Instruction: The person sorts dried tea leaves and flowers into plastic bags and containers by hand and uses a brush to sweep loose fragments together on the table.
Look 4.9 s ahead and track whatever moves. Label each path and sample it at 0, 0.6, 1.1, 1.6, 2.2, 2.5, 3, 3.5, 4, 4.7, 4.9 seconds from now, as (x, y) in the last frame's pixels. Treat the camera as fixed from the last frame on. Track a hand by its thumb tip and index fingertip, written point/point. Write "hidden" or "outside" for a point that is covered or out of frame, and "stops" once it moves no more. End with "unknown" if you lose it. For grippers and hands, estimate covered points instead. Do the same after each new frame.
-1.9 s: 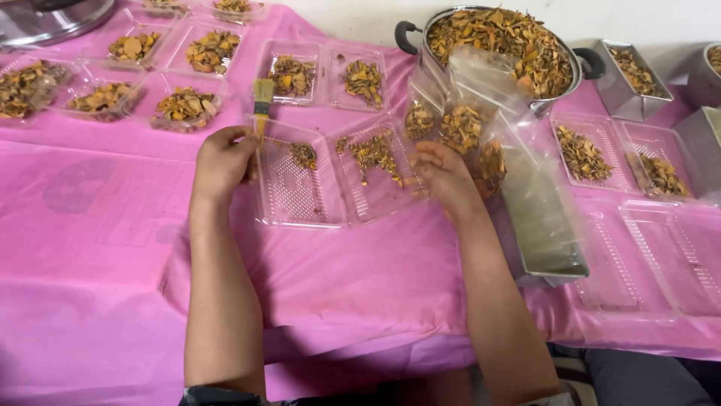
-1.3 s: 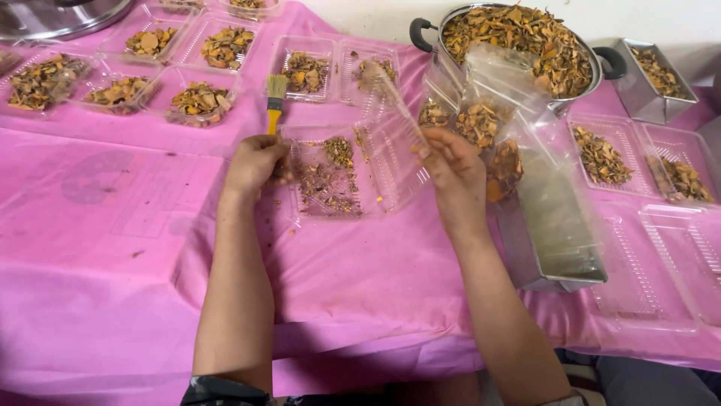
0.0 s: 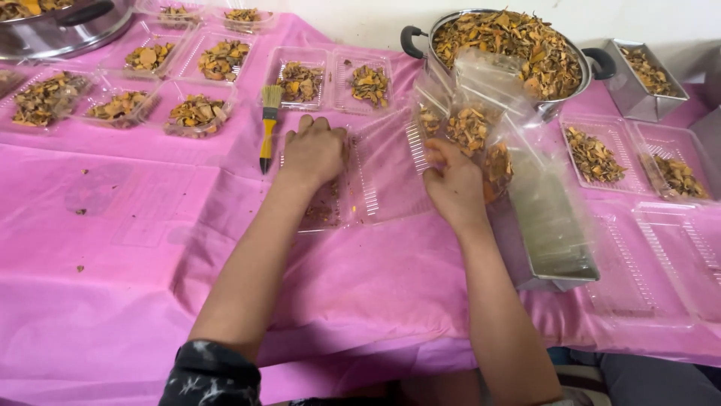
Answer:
clear plastic clamshell container with fine crumbs: (356, 175) (346, 203) stops
yellow-handled paintbrush: (268, 127) (267, 118) (272, 127) (310, 79) (386, 121) (358, 147) (383, 278) (362, 140) (381, 223) (411, 161) (400, 170)
left hand: (346, 148)/(342, 142) (273, 139)/(258, 140) (273, 141)/(259, 139) (336, 114)/(340, 111) (270, 208)/(273, 225) (326, 260)/(363, 253) (323, 257)/(350, 247) (319, 256)/(356, 243) (317, 256)/(355, 245) (315, 255)/(354, 243) (328, 272)/(366, 260)
right hand: (428, 173)/(424, 144) (433, 184)/(426, 165) (432, 181)/(435, 164) (353, 177)/(349, 132) (405, 104)/(404, 101) (366, 134)/(368, 127) (393, 260)/(393, 246) (366, 129)/(369, 121) (395, 196)/(389, 198) (432, 146)/(424, 146) (412, 159)/(405, 155)

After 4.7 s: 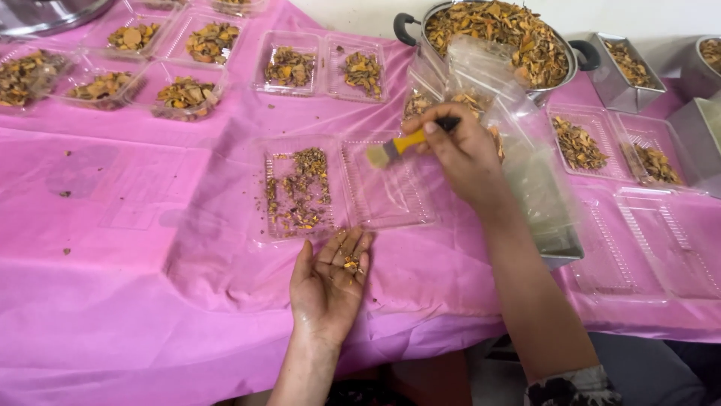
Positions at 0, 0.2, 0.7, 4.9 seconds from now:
yellow-handled paintbrush: (408, 142) (398, 151) (426, 161) (276, 211)
left hand: (309, 241)/(347, 229) (322, 256)/(360, 245) (287, 164)/(267, 149) unknown
right hand: (426, 130)/(418, 130) (407, 143)/(400, 140) (443, 150)/(439, 143) (326, 201)/(306, 199)

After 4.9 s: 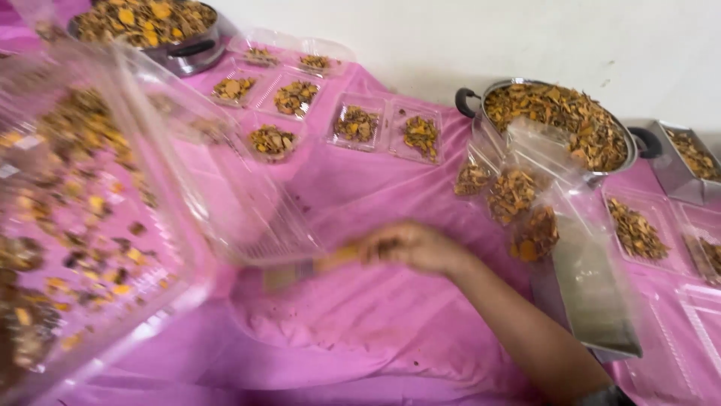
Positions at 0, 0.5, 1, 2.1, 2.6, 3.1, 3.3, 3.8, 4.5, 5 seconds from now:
clear plastic clamshell container with fine crumbs: hidden hidden (182, 167) (155, 122) (196, 80) (239, 78) (251, 35) outside (337, 44) (381, 128)
clear plastic clamshell container with dried slices: (386, 129) (386, 129) (386, 129) (386, 129) (386, 129) (386, 129) (386, 129) (385, 124) (369, 221) (396, 252)
yellow-handled paintbrush: (332, 261) (310, 353) (394, 267) hidden hidden hidden (400, 222) (421, 173) (423, 294) (445, 291)
right hand: (378, 258)/(361, 253) (359, 340)/(345, 343) (413, 333)/(403, 311) (214, 234)/(208, 244) (218, 208)/(211, 218) (313, 400)/(268, 369) (390, 192)/(369, 168) (384, 144)/(390, 152) (360, 276)/(366, 282) (390, 304)/(398, 313)

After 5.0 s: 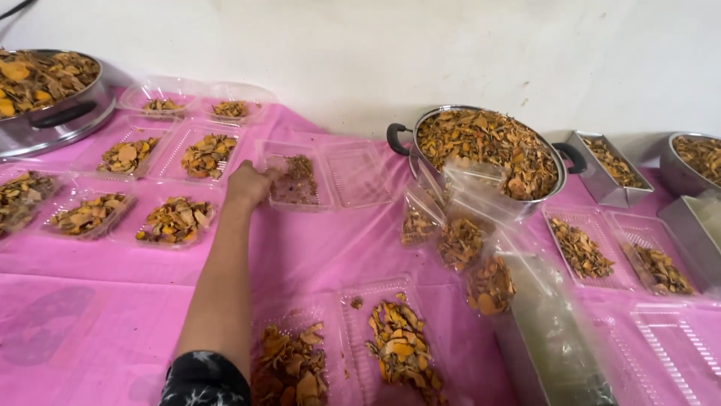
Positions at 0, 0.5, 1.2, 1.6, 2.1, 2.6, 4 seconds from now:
yellow-handled paintbrush: (422, 386) (454, 394) (500, 399) (337, 308) (348, 364) (374, 343) (379, 292)
left hand: (283, 173)/(258, 166) (269, 232)/(260, 201) (301, 267)/(294, 237) (293, 275)/(287, 276) (293, 272)/(290, 270) (297, 277)/(292, 270) (314, 320)/(315, 300)
right hand: (362, 398)/outside outside/(419, 400) (523, 388)/(535, 326) (354, 313)/(351, 309) (369, 373)/(353, 373) (396, 345)/(389, 341) (403, 269)/(402, 257)

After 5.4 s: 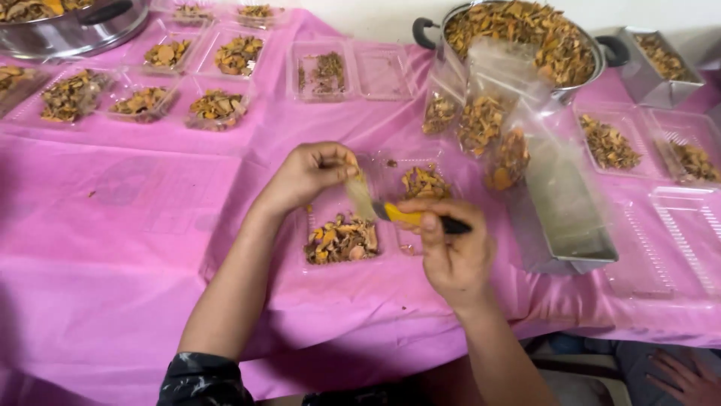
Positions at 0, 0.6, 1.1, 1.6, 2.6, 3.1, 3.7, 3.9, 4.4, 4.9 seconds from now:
yellow-handled paintbrush: (400, 214) (481, 268) (512, 283) (502, 266) (416, 254) (508, 281) (496, 278) (457, 255) (437, 266) (443, 258)
small orange dried slice: (353, 171) (338, 181) stops
pale round dried slice: hidden hidden hidden hidden hidden hidden (364, 226) (363, 217) (355, 206) (366, 215)
left hand: (354, 177)/(361, 163) (332, 167)/(328, 162) (286, 201)/(293, 198) (307, 203)/(311, 205) (345, 193)/(348, 179) (348, 225)/(335, 229) (359, 227)/(357, 223) (357, 216)/(363, 199) (348, 206)/(353, 192) (353, 227)/(375, 194)
right hand: (436, 215)/(429, 212) (541, 279)/(546, 271) (579, 303)/(584, 293) (561, 281)/(566, 269) (445, 250)/(449, 247) (571, 298)/(577, 286) (552, 290)/(555, 282) (507, 282)/(510, 278) (478, 276)/(479, 261) (485, 289)/(490, 276)

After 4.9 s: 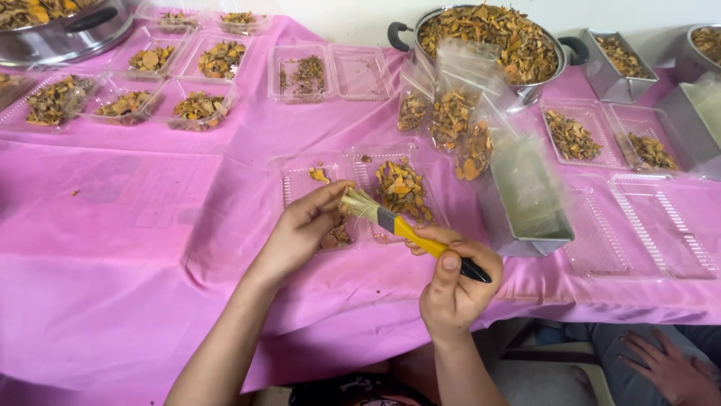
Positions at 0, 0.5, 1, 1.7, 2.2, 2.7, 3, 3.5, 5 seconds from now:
yellow-handled paintbrush: (412, 233) (393, 243) (430, 235) (470, 247) (475, 249) (405, 233) (392, 236) (393, 234) (452, 237)
pale round dried slice: (345, 201) (340, 197) (328, 198) (313, 186) (303, 178) stops
left hand: (334, 214)/(353, 182) (337, 210)/(342, 183) (328, 214)/(330, 182) (320, 198)/(321, 194) (318, 224)/(313, 231) (322, 212)/(334, 199) (319, 203)/(329, 191) (320, 199)/(329, 188) (311, 246)/(302, 242)
right hand: (451, 258)/(455, 248) (439, 258)/(440, 248) (472, 275)/(471, 257) (523, 266)/(530, 258) (527, 262)/(536, 253) (425, 243)/(432, 241) (416, 245)/(422, 241) (428, 273)/(431, 256) (491, 252)/(497, 245)

